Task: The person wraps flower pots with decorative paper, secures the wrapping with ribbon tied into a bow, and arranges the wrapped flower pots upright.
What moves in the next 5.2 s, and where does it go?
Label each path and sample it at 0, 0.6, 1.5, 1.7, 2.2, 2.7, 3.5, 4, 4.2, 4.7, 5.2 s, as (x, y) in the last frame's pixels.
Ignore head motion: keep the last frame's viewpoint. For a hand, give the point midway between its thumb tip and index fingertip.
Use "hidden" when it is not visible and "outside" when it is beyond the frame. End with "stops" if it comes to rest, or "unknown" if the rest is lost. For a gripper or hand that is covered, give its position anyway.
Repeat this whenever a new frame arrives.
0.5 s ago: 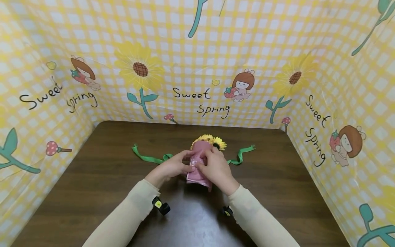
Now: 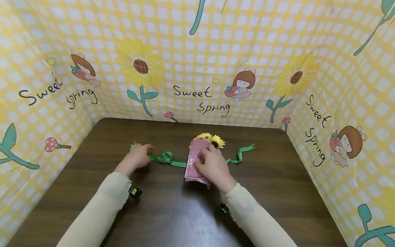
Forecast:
pink-wrapped sunflower pot: (197, 160) (197, 159) (195, 171) (198, 158) (199, 162) (201, 161) (201, 160) (201, 160) (201, 161) (201, 162) (196, 162)
green satin ribbon: (169, 159) (174, 162) (237, 165) (202, 151) (200, 151) (198, 150) (201, 150) (201, 152) stops
right hand: (190, 161) (190, 161) (191, 161) (191, 160) (194, 159) (195, 154) (232, 150) (208, 120) (178, 127) (187, 140) (202, 163)

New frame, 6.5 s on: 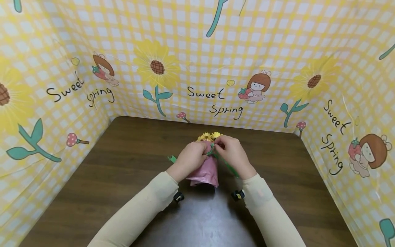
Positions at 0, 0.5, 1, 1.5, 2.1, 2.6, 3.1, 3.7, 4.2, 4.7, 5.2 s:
green satin ribbon: (211, 152) (209, 153) (210, 152) (209, 152) (209, 152) (208, 152) (206, 153) (203, 155) stops
left hand: (199, 156) (198, 152) (198, 150) (198, 150) (197, 151) (193, 149) (190, 148) (185, 153) (184, 153) (191, 146) (191, 149)
right hand: (207, 145) (204, 153) (201, 157) (206, 155) (208, 148) (213, 150) (219, 157) (224, 162) (222, 157) (216, 151) (215, 151)

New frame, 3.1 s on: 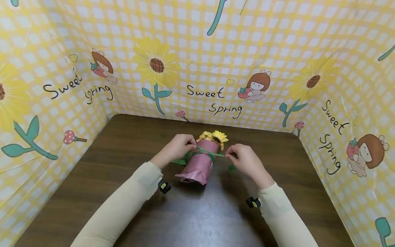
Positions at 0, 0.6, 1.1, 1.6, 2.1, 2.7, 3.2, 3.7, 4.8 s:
right hand: (218, 157) (223, 161) (222, 156) (216, 150) (214, 150) (216, 149) (220, 149) (212, 138) (196, 153)

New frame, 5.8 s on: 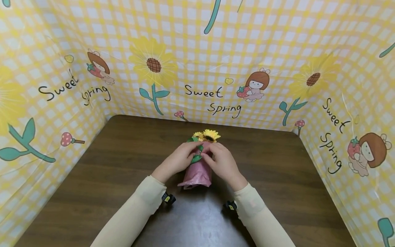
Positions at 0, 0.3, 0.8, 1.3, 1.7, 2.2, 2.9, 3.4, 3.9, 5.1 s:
left hand: (194, 146) (190, 149) (189, 149) (191, 158) (201, 182) (196, 149) (199, 150) (202, 152) (202, 149) (202, 148)
right hand: (196, 154) (197, 154) (199, 152) (200, 149) (200, 149) (199, 149) (199, 149) (201, 147) stops

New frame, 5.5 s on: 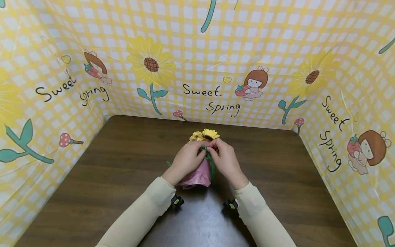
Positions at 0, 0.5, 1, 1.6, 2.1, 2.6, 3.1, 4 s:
left hand: (201, 147) (200, 147) (201, 148) (200, 147) (198, 147) (197, 149) (195, 148) (191, 147)

